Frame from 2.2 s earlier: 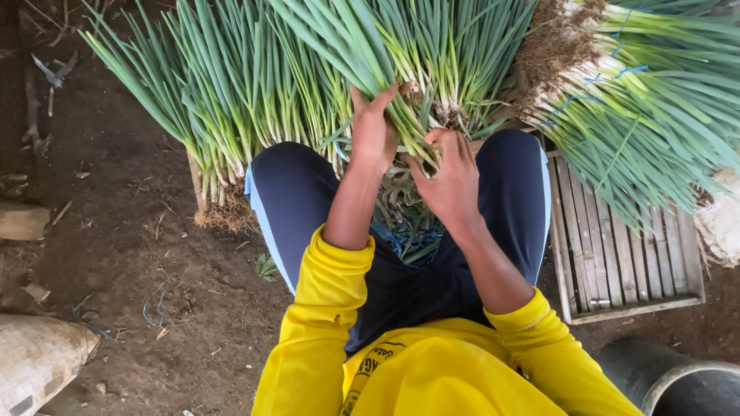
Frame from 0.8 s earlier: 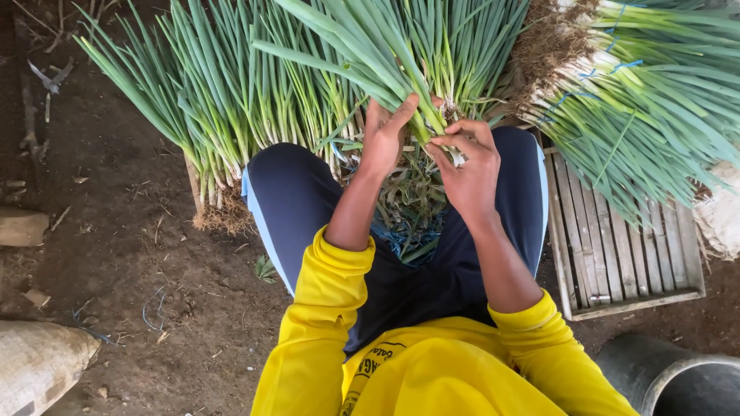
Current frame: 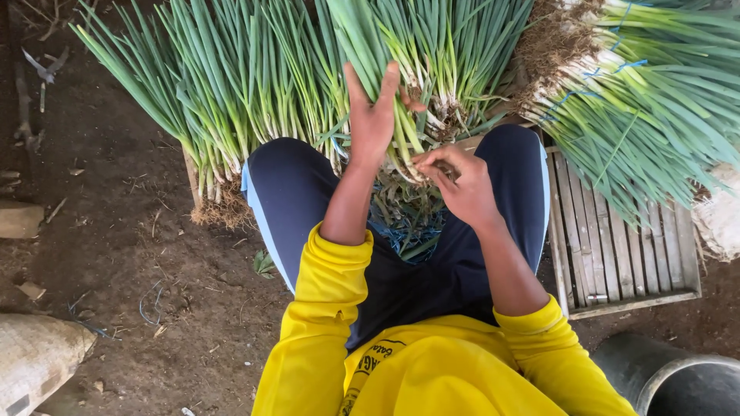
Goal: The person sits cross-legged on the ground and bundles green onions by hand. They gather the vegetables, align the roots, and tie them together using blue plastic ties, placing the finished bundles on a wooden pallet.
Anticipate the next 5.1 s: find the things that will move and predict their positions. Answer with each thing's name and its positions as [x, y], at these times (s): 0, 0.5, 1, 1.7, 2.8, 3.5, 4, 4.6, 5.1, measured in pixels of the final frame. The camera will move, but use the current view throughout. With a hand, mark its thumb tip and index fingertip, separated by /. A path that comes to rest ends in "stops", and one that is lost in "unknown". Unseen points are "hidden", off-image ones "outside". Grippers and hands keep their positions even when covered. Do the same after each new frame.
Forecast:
bunch of green onions: [373, 75] [373, 69] [369, 67] [383, 73] [420, 90] [379, 75] [394, 84] [404, 92] [405, 96]
left hand: [395, 71]/[342, 61] [397, 69]/[373, 60] [390, 62]/[375, 64] [404, 74]/[383, 64] [429, 103]/[408, 83] [403, 77]/[350, 60] [414, 105]/[391, 66] [425, 101]/[413, 72] [436, 105]/[421, 81]
right hand: [421, 170]/[424, 166] [431, 196]/[433, 195] [435, 205]/[438, 205] [412, 196]/[420, 182] [410, 206]/[410, 209] [435, 162]/[444, 154] [425, 142]/[430, 136] [438, 141]/[443, 134] [433, 148]/[439, 137]

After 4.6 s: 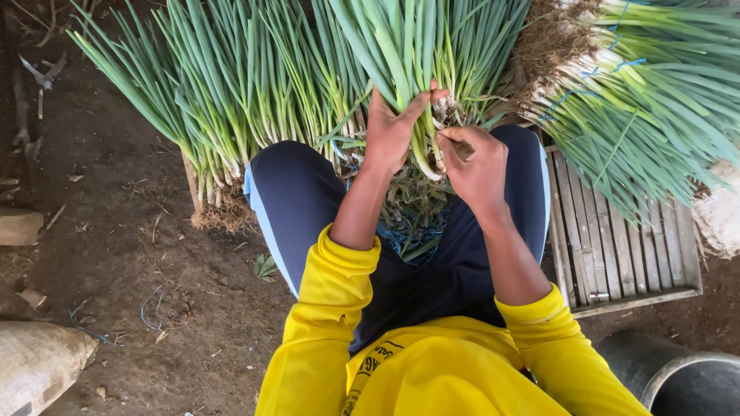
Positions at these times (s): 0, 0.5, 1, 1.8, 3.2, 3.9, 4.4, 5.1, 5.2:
left hand: [426, 99]/[414, 70] [437, 103]/[422, 79] [424, 97]/[407, 79] [431, 95]/[429, 81] [430, 96]/[399, 67] [431, 103]/[396, 71] stops

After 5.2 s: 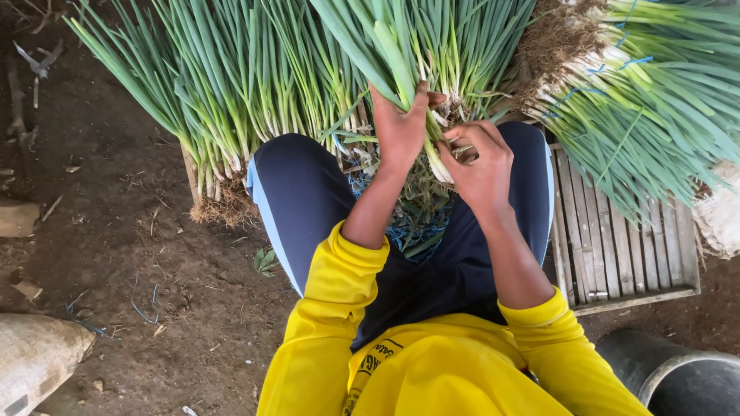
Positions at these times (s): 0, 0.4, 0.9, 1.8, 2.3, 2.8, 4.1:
bunch of green onions: [400, 88] [406, 91] [411, 94] [409, 95] [407, 92] [392, 83] [385, 75]
left hand: [425, 89]/[397, 64] [430, 94]/[398, 67] [436, 101]/[394, 61] [431, 102]/[416, 76] [432, 102]/[418, 80] [417, 91]/[404, 80] [407, 90]/[371, 78]
right hand: [441, 147]/[449, 135] [445, 143]/[452, 136] [448, 143]/[453, 130] [452, 139]/[454, 132] [454, 144]/[457, 138] [460, 149]/[468, 138] [431, 212]/[435, 223]

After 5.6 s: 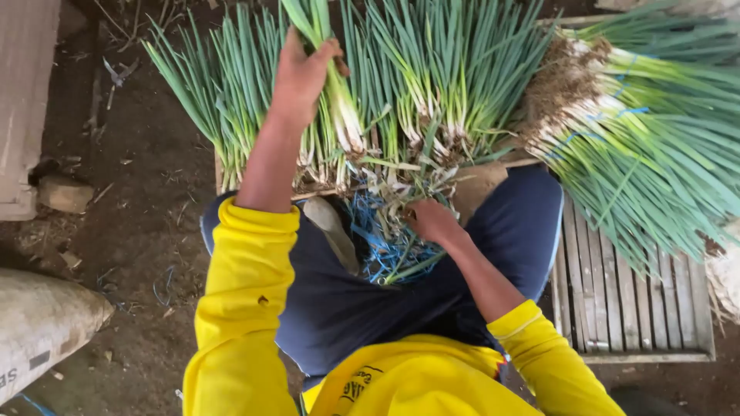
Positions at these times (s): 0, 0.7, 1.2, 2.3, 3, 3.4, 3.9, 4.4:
bunch of green onions: [321, 46] [252, 11] [266, 19] [281, 20] [342, 102] [362, 100] [370, 112] [375, 117]
pair of green onions: hidden [367, 39] [367, 39] [384, 46] [389, 40] [361, 60] [364, 73] hidden
left hand: [335, 44]/[325, 24] [266, 5]/outside [285, 14]/outside [309, 24]/outside [362, 113]/[352, 97] [381, 90]/[364, 120] [401, 129]/[379, 108] [403, 131]/[386, 115]
right hand: [409, 219]/[407, 216] [362, 147]/[353, 136] [391, 123]/[387, 114] [407, 113]/[415, 114] [412, 166]/[412, 149] [387, 206]/[394, 174] [394, 183]/[407, 159] [396, 159]/[403, 148]

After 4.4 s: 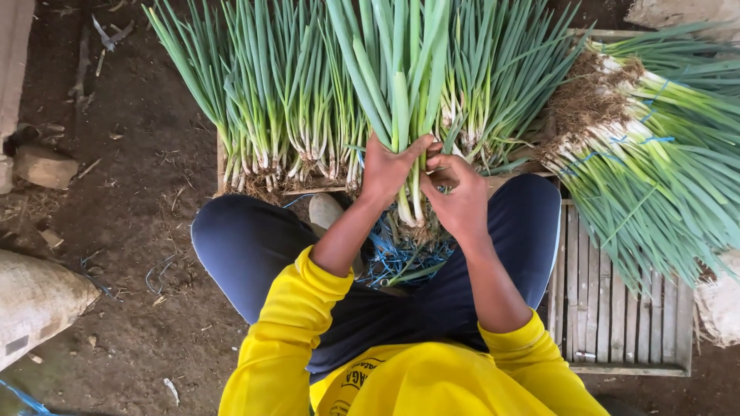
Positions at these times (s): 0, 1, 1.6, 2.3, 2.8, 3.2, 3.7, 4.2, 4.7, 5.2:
bunch of green onions: [401, 125] [400, 123] [403, 123] [410, 102] [437, 91] [456, 104] [470, 84] [462, 82] [445, 75] [453, 76]
left hand: [430, 144]/[412, 123] [428, 135]/[417, 111] [420, 129]/[398, 107] [437, 104]/[436, 118] [458, 104]/[439, 78] [499, 111]/[474, 77] [509, 102]/[486, 70] [480, 95]/[487, 87] [458, 76]/[475, 89] [480, 88]/[471, 65]
right hand: [421, 174]/[429, 163] [419, 179]/[421, 166] [421, 173]/[433, 165] [443, 150]/[444, 146] [496, 158]/[496, 158] [479, 160]/[488, 154] [516, 148]/[515, 147] [517, 173]/[527, 176] [520, 180]/[527, 171] [451, 180]/[489, 144]

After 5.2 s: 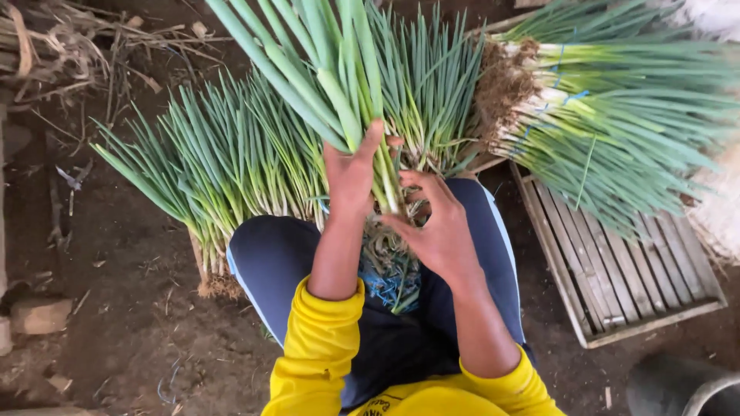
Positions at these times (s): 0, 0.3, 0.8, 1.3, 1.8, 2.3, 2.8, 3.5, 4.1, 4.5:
bunch of green onions: [353, 125] [362, 127] [338, 135] [366, 123] [351, 132] [318, 147] [310, 152] [305, 159] [313, 152] [304, 153]
pair of green onions: hidden [398, 120] [413, 110] hidden hidden hidden hidden hidden hidden hidden
left hand: [376, 127]/[365, 111] [381, 128]/[375, 114] [357, 122]/[352, 105] [400, 112]/[346, 144] [370, 127]/[366, 112] [345, 134]/[323, 123] [328, 143]/[323, 125] [327, 149]/[307, 125] [341, 151]/[313, 126] [325, 150]/[302, 127]
right hand: [383, 209]/[403, 168] [419, 195]/[419, 173] [433, 191]/[429, 167] [432, 190]/[436, 165] [410, 179]/[407, 158] [369, 169]/[373, 164] [376, 165]/[371, 172] [381, 190]/[373, 179] [378, 181]/[379, 179] [401, 172]/[400, 181]

